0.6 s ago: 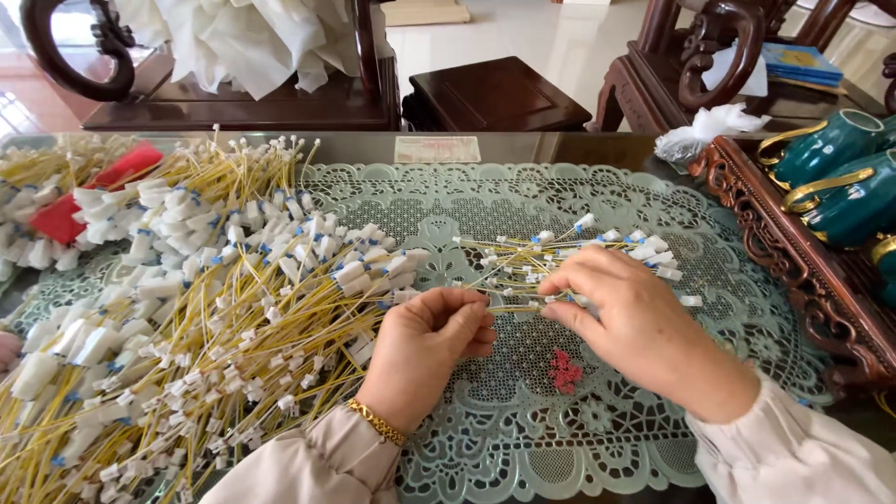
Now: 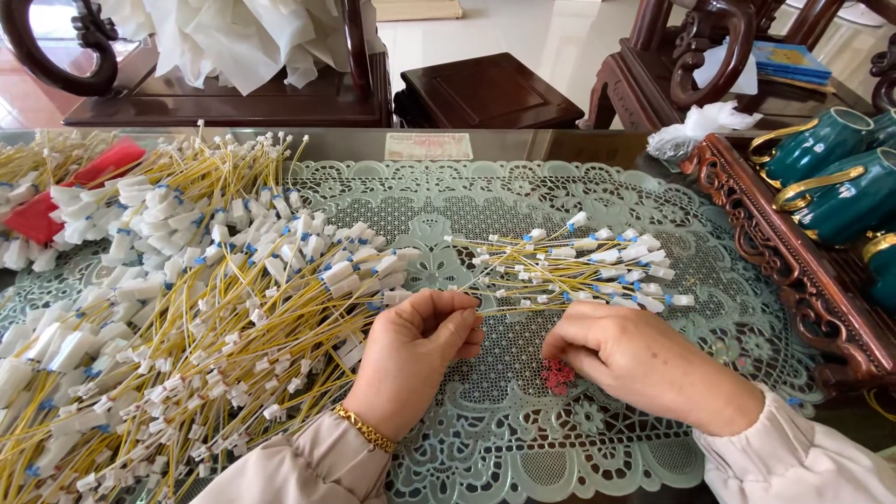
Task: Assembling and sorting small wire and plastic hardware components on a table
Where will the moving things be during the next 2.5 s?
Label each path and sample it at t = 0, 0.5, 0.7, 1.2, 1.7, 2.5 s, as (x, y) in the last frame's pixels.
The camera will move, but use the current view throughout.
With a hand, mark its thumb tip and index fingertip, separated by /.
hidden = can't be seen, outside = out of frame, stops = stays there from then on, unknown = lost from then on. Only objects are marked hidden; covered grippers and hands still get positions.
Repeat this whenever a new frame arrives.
tiny red plastic clip: hidden hidden hidden hidden (524, 302) (497, 314)
left hand: (474, 315)/(477, 313) (474, 317)/(479, 313) (476, 319)/(479, 314) (477, 319)/(482, 314) (488, 327)/(499, 320) (493, 325)/(502, 329)
right hand: (563, 354)/(552, 362) (582, 341)/(569, 348) (565, 334)/(559, 329) (537, 333)/(538, 330) (524, 301)/(535, 335) (498, 314)/(497, 317)

